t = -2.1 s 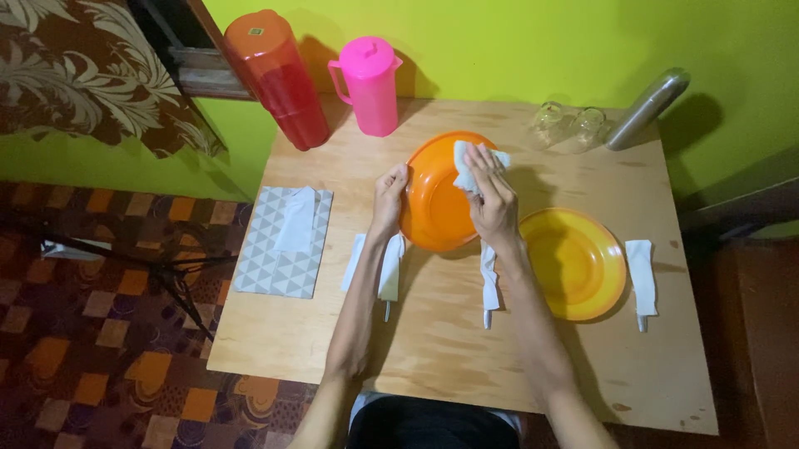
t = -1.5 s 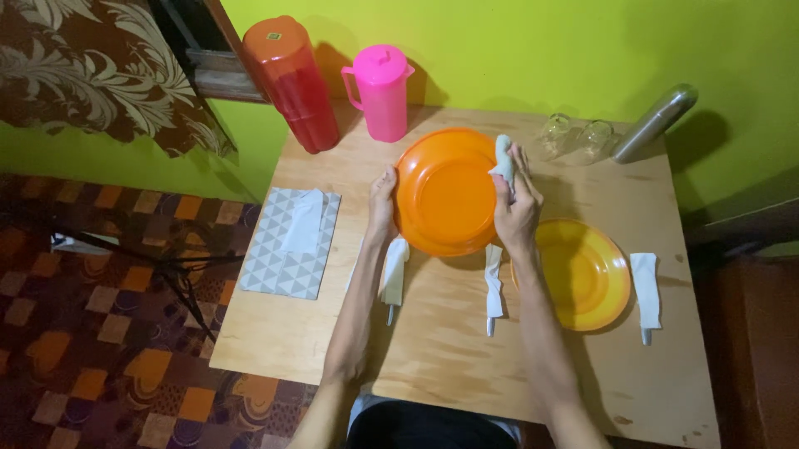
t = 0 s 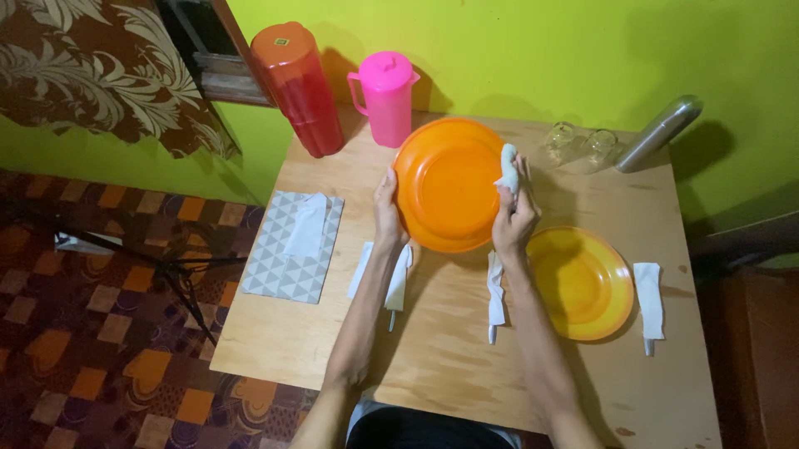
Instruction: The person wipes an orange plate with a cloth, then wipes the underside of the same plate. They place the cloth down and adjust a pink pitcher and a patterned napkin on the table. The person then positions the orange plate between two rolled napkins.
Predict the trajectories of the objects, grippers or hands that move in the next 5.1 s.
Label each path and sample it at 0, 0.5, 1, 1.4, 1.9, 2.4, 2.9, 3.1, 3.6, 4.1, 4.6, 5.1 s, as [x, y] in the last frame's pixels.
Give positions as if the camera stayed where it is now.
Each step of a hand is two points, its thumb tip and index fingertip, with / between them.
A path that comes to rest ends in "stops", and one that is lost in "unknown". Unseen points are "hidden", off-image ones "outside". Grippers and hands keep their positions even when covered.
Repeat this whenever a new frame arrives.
orange plate: [452, 185] [428, 163] [459, 180] [446, 174] [414, 159] [425, 165] [433, 167] [442, 168] [453, 196] [448, 181] [438, 170] [426, 156]
small white wiping cloth: [508, 170] [472, 183] [528, 169] [512, 172] [459, 189] [469, 185] [499, 182] [514, 183] [515, 174] [506, 182] [435, 211] [470, 184]
left hand: [390, 167]/[403, 162] [368, 172]/[375, 158] [394, 173]/[403, 166] [380, 173]/[390, 164] [353, 176]/[358, 163] [363, 174]/[371, 162] [372, 174]/[383, 172] [377, 176]/[385, 169] [394, 175]/[405, 174] [383, 169]/[394, 164] [378, 172]/[384, 171] [375, 177]/[378, 174]
right hand: [502, 183]/[513, 161] [454, 202]/[471, 176] [519, 179]/[518, 172] [504, 182]/[512, 166] [443, 209]/[448, 184] [455, 209]/[461, 176] [493, 182]/[494, 174] [503, 179]/[513, 175] [507, 188]/[516, 170] [488, 202]/[494, 178] [430, 234]/[410, 217] [456, 207]/[453, 182]

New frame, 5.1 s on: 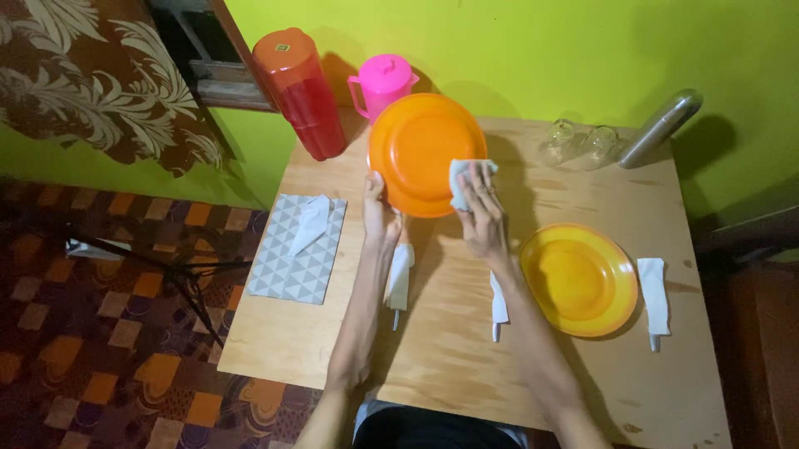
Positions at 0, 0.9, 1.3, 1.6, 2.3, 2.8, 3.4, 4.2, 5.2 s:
orange plate: [427, 155] [458, 165] [466, 216] [462, 221] [453, 228] [451, 221] stops
small white wiping cloth: [469, 181] [520, 196] [528, 234] [517, 228] [522, 216] [533, 211] [546, 191] [553, 186] [540, 177]
left hand: [376, 177]/[378, 173] [415, 192]/[415, 187] [439, 253]/[437, 258] [438, 264]/[440, 264] [438, 283]/[435, 275] [457, 223]/[457, 213] [520, 191]/[525, 181] [408, 145]/[411, 129] [393, 124]/[368, 97]
right hand: [456, 204]/[453, 179] [532, 188]/[541, 162] [510, 197]/[513, 194] [502, 218]/[507, 204] [522, 202]/[530, 180] [543, 188]/[545, 185] [564, 182]/[569, 173] [572, 175]/[574, 159] [423, 120]/[430, 96]

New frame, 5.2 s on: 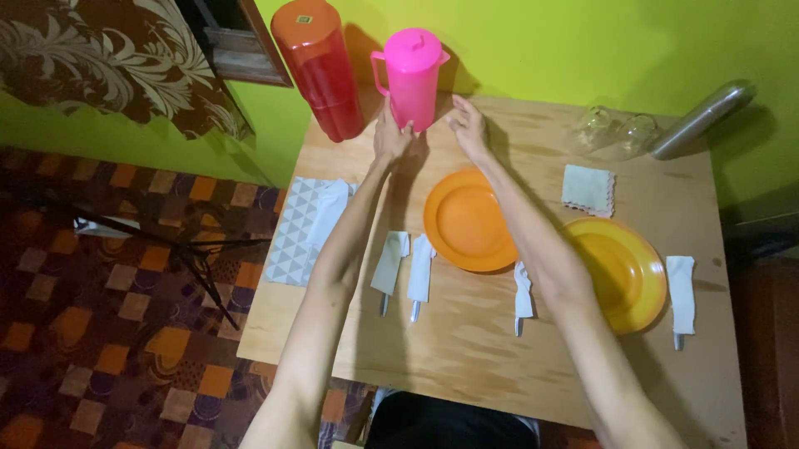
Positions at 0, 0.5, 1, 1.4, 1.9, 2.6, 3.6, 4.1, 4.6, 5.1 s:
pink pitcher: [413, 80] [423, 87] [443, 89] [469, 92] stops
left hand: [412, 121]/[387, 91] [415, 112]/[395, 89] [430, 120]/[416, 96] [452, 121]/[441, 95] [459, 125]/[445, 100] [334, 131]/[317, 113] [325, 143]/[290, 123] [291, 183]/[286, 179] [288, 183]/[291, 179] [291, 164]/[291, 161]
right hand: [445, 119]/[454, 93] [438, 113]/[449, 90] [460, 112]/[466, 93] [477, 116]/[493, 100] [482, 118]/[501, 102] [496, 143]/[492, 129] [427, 176]/[416, 166] [361, 199]/[360, 191] [354, 197]/[355, 192] [357, 187]/[358, 181]

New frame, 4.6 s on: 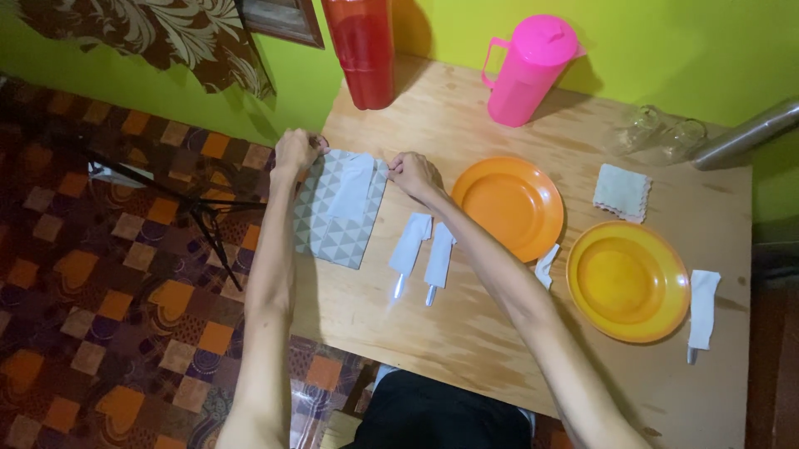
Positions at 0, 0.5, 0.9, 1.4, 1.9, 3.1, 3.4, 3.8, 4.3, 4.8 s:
grey triangle-patterned napkin with tissue: [338, 207] [345, 196] [360, 186] [363, 187] [408, 163] [442, 125] [442, 123] [443, 124] [445, 140] [445, 140]
left hand: [321, 152]/[324, 149] [327, 134]/[327, 130] [350, 140]/[343, 123] [343, 143]/[347, 139] [384, 146]/[384, 135] [408, 122]/[415, 115] [409, 123]/[415, 118] [411, 128]/[410, 117] [370, 130]/[368, 120] [406, 196]/[412, 190]
right hand: [391, 176]/[391, 171] [395, 166]/[396, 160] [414, 156]/[408, 151] [413, 162]/[406, 154] [456, 134]/[448, 123] [474, 133]/[473, 112] [474, 136]/[473, 113] [474, 139]/[466, 118] [474, 152]/[463, 141] [436, 251]/[427, 246]

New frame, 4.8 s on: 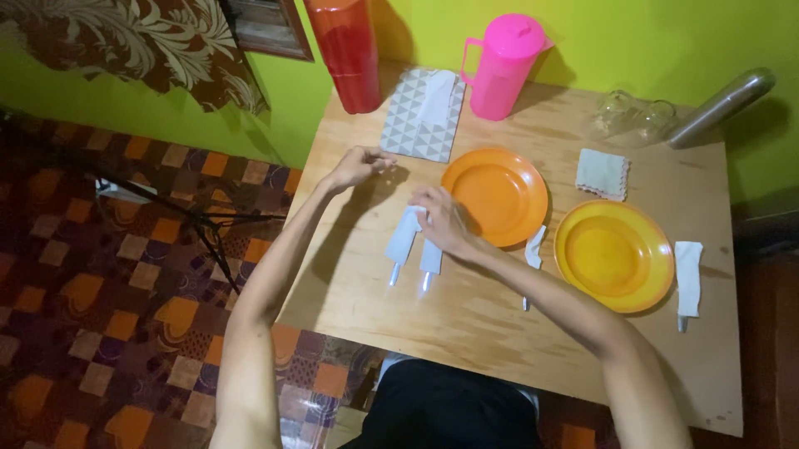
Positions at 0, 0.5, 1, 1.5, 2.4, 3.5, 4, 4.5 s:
orange plate: [494, 197] [494, 197] [494, 197] [494, 197] [494, 197] [494, 197] [495, 197] [452, 186]
utensil rolled in white napkin: [404, 238] [404, 238] [405, 236] [402, 229] [376, 224] [348, 220] [346, 230] [346, 230]
left hand: [390, 164]/[395, 159] [414, 203]/[420, 197] [419, 214]/[422, 208] [413, 205]/[413, 202] [389, 202]/[390, 196] [355, 200]/[362, 188] [397, 159]/[400, 153] [430, 149]/[431, 147]
right hand: [419, 211]/[411, 206] [411, 270]/[400, 256] [395, 269]/[395, 255] [400, 267]/[400, 256] [430, 263]/[429, 243] [466, 247]/[466, 251] [510, 238]/[507, 244] [490, 226]/[489, 230]

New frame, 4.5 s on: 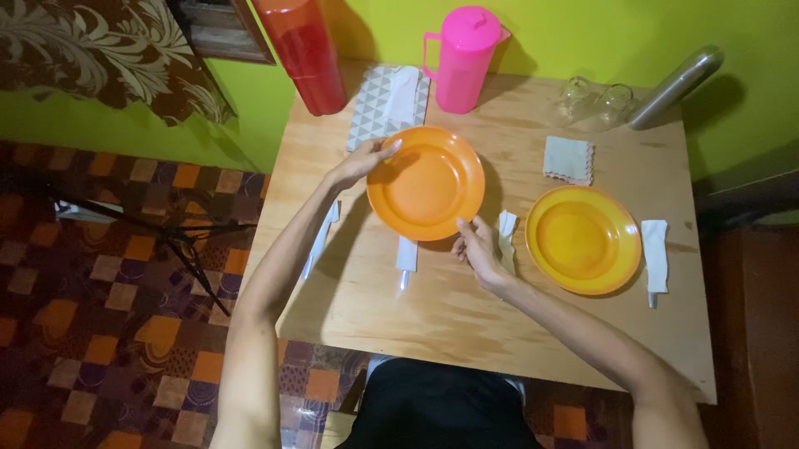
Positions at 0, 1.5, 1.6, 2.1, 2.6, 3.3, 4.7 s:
orange plate: [426, 182] [361, 182] [367, 188] [389, 211] [392, 220] stops
utensil rolled in white napkin: [407, 253] [421, 243] [431, 243] [453, 252] [453, 251] [447, 242] [451, 245]
left hand: [397, 147]/[399, 145] [333, 148]/[333, 147] [343, 155]/[344, 151] [373, 175]/[375, 169] [380, 183]/[381, 178] [378, 181]/[378, 179] [332, 172]/[334, 170]
right hand: [462, 219]/[462, 223] [432, 214]/[429, 210] [440, 214]/[435, 209] [453, 222]/[450, 217] [452, 223]/[450, 218] [452, 213]/[448, 210] [456, 216]/[454, 212]

